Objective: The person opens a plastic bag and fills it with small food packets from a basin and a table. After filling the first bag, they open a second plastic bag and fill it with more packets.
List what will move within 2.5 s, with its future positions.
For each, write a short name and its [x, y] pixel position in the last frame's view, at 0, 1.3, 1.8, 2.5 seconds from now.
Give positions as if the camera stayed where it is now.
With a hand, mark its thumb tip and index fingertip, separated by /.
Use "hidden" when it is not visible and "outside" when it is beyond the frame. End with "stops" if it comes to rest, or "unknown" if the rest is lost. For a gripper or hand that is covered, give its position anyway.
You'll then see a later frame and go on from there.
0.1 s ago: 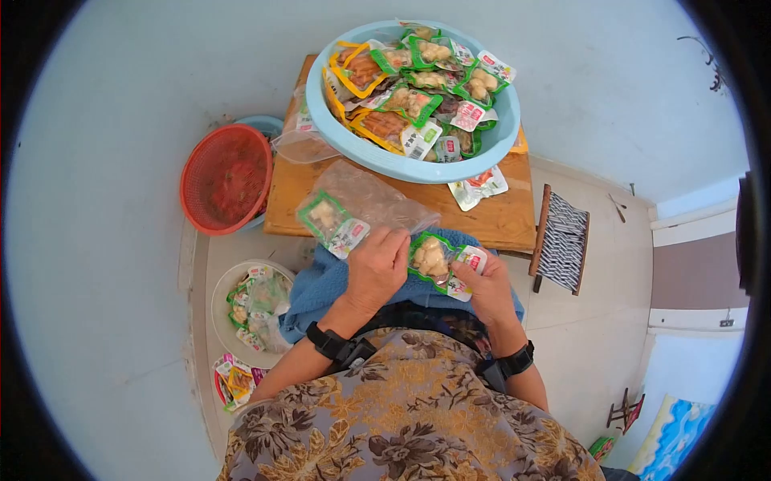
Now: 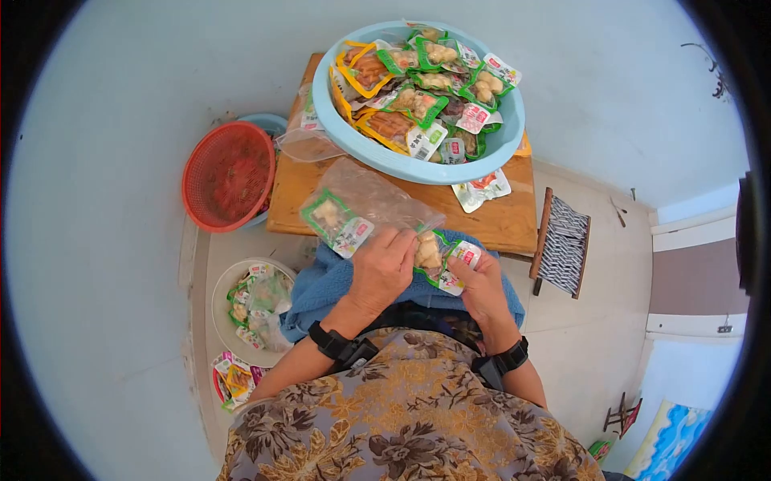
green and white food packet: [445, 260] [364, 194] [353, 194] [353, 193]
right hand: [450, 259]/[447, 250] [375, 208]/[371, 195] [406, 226]/[397, 213] [432, 107]/[450, 99]

